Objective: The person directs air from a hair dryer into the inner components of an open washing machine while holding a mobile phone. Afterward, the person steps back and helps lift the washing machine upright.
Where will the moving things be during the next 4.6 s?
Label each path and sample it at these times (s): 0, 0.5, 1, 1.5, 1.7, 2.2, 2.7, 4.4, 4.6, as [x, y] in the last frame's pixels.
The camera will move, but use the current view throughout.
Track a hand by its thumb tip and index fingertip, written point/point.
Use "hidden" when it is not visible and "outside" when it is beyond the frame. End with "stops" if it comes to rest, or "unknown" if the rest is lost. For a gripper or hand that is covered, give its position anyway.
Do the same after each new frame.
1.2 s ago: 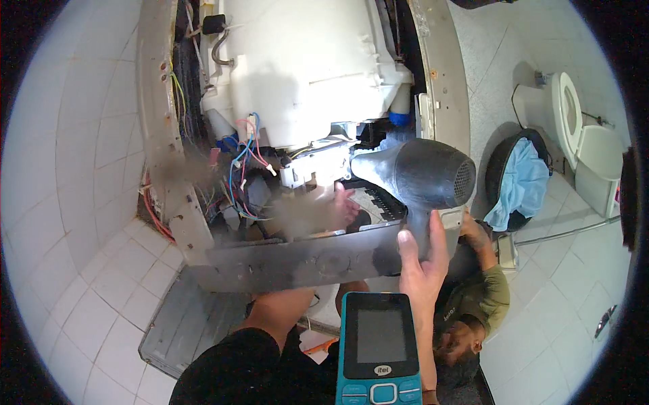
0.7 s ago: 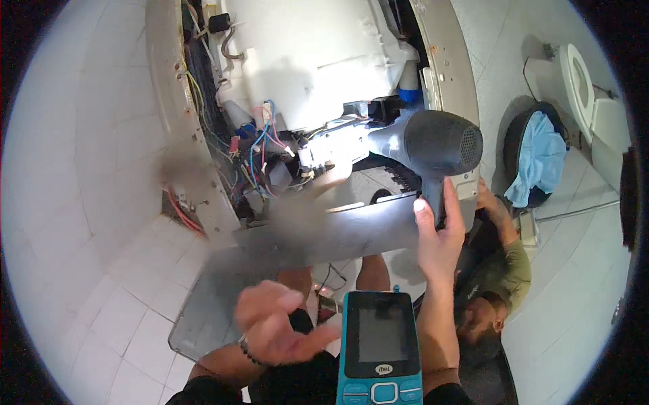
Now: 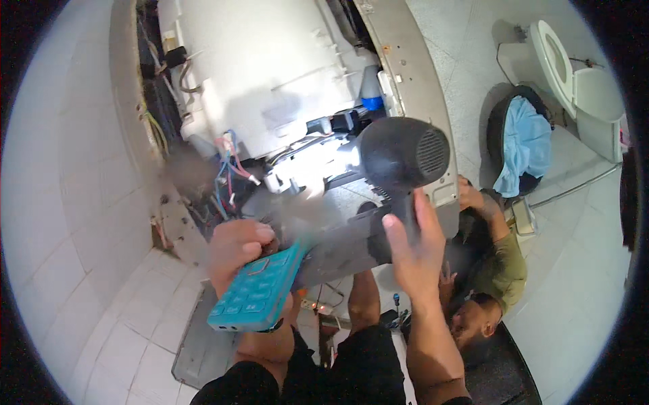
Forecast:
black hair dryer: [400, 156] [399, 160] [391, 157] [397, 153] [400, 151] [395, 145] [390, 148] [406, 329] [378, 323]
teal keypad mobile phone: [262, 289] [266, 236] [280, 228] [276, 238] [273, 250] [260, 342] outside outside outside
left hand: [281, 256]/[251, 244] [300, 212]/[273, 199] [305, 213]/[292, 191] [304, 216]/[278, 202] [290, 231]/[265, 219] [259, 388]/[223, 377] unknown
right hand: [391, 221]/[416, 187] [389, 221]/[413, 190] [386, 221]/[409, 184] [389, 217]/[414, 182] [393, 215]/[415, 181] [395, 201]/[406, 173] [389, 202]/[400, 175] [394, 356]/[402, 331] [375, 348]/[381, 331]

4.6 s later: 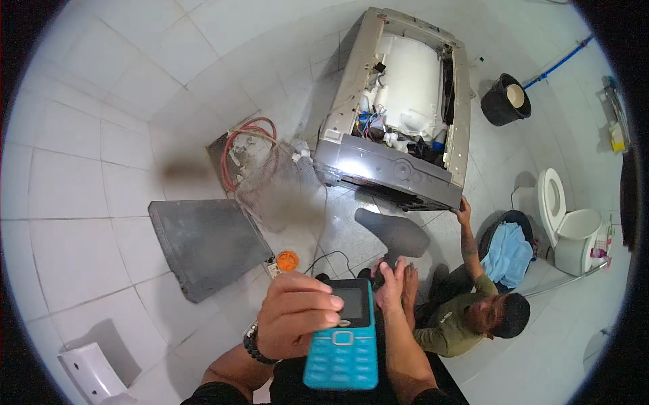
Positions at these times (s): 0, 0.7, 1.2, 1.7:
black hair dryer: [399, 236] [305, 271] [279, 282] hidden
teal keypad mobile phone: [342, 334] [249, 274] [227, 270] [264, 278]
left hand: [347, 330]/[337, 318] [251, 265]/[240, 264] [231, 272]/[220, 268] [259, 278]/[254, 273]
right hand: [383, 264]/[391, 256] [318, 283]/[318, 273] [297, 284]/[291, 275] [289, 281]/[282, 277]

